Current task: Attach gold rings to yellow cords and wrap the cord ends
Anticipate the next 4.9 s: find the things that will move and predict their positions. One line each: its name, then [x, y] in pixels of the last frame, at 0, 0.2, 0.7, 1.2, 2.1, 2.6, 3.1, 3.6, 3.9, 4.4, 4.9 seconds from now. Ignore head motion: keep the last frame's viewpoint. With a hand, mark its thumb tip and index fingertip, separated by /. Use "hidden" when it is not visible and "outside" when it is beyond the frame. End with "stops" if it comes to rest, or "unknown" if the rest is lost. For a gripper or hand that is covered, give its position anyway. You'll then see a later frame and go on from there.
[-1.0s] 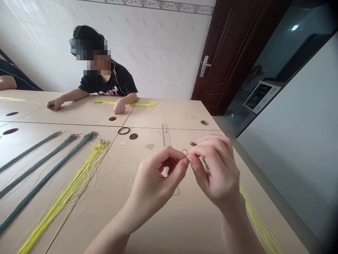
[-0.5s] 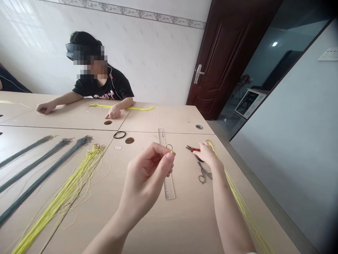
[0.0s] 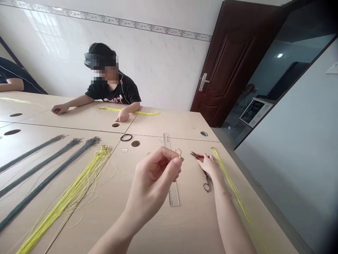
gold ring with yellow cord: [179, 154] [178, 153] [178, 152] [187, 162] [188, 151] [190, 144] [185, 151] [183, 152] [181, 149] [180, 153] [183, 154]
red-handled pliers: [199, 157] [199, 155] hidden [200, 159] [196, 163] [201, 156] [195, 160] [199, 160] [210, 150] [200, 155] [205, 154]
left hand: [178, 158]/[178, 172] [177, 157]/[177, 170] [178, 155]/[178, 167] [184, 162]/[183, 175] [189, 190]/[190, 199] [203, 223]/[193, 218] [186, 157]/[186, 163] [182, 157]/[182, 164] [176, 154]/[176, 163] [174, 157]/[176, 166] [177, 159]/[177, 169]
right hand: [200, 158]/[203, 155] [200, 153]/[202, 151] [191, 161]/[191, 154] [198, 161]/[199, 164] [190, 173]/[193, 176] [195, 165]/[194, 167] [191, 167]/[197, 173] [193, 165]/[199, 172] [199, 157]/[201, 159] [197, 156]/[200, 154] [203, 156]/[206, 153]

